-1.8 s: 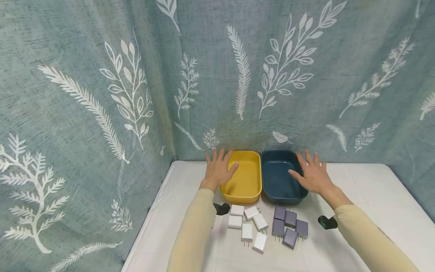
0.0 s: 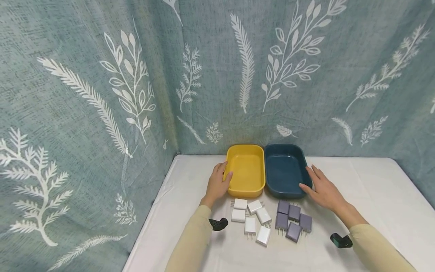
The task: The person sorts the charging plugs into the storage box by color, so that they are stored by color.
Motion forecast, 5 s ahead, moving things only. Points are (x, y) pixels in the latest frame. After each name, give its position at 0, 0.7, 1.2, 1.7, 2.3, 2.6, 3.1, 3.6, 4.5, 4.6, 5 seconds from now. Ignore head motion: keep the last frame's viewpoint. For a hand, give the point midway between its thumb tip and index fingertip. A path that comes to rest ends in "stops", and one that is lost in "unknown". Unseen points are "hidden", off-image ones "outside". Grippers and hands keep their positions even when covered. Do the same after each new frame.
purple charging plug: (306, 223) (306, 223) (306, 223) (306, 223) (306, 223) (306, 222) (306, 221) (307, 221) (303, 213) (302, 212) (298, 204)
left hand: (221, 166) (220, 174) (218, 176) stops
right hand: (292, 175) (297, 183) (297, 190) (298, 200) (293, 215) (293, 219) (293, 219) (295, 218) (292, 209) (292, 208) (288, 200)

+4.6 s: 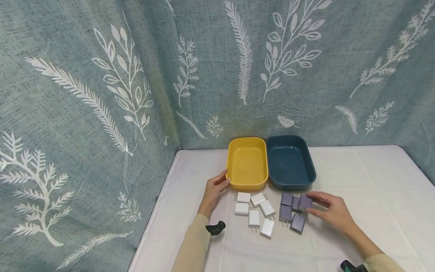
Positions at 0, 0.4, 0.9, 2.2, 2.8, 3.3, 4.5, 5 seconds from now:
purple charging plug: (305, 203) (301, 196) (297, 188) (291, 176) (288, 173) (282, 163) stops
right hand: (295, 200) (291, 192) (287, 185) (281, 173) (278, 170) (280, 170) (283, 181) (284, 186)

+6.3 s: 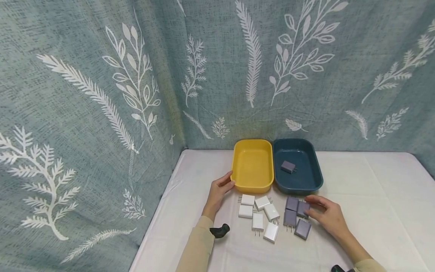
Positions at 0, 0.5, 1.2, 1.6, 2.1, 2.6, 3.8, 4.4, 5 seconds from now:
purple charging plug: (303, 209) (303, 209) (303, 209) (304, 209) (304, 208) (304, 208) (300, 204) (298, 202) (296, 199)

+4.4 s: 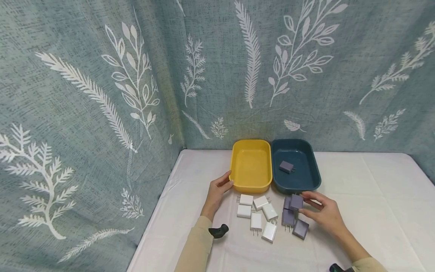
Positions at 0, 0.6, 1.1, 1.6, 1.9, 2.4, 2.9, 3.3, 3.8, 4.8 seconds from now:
purple charging plug: (296, 202) (294, 200) (292, 195) (291, 191) (290, 189) (289, 182) (289, 179) (288, 177) (276, 168) (276, 168)
right hand: (290, 200) (288, 197) (286, 193) (286, 189) (285, 187) (284, 181) (284, 177) (284, 175) (284, 171) (285, 177)

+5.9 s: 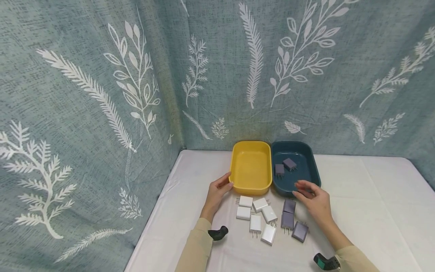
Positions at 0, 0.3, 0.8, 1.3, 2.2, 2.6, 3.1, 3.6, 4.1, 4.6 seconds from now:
right hand: (285, 185) (285, 189) (285, 194) (284, 197) (283, 202) stops

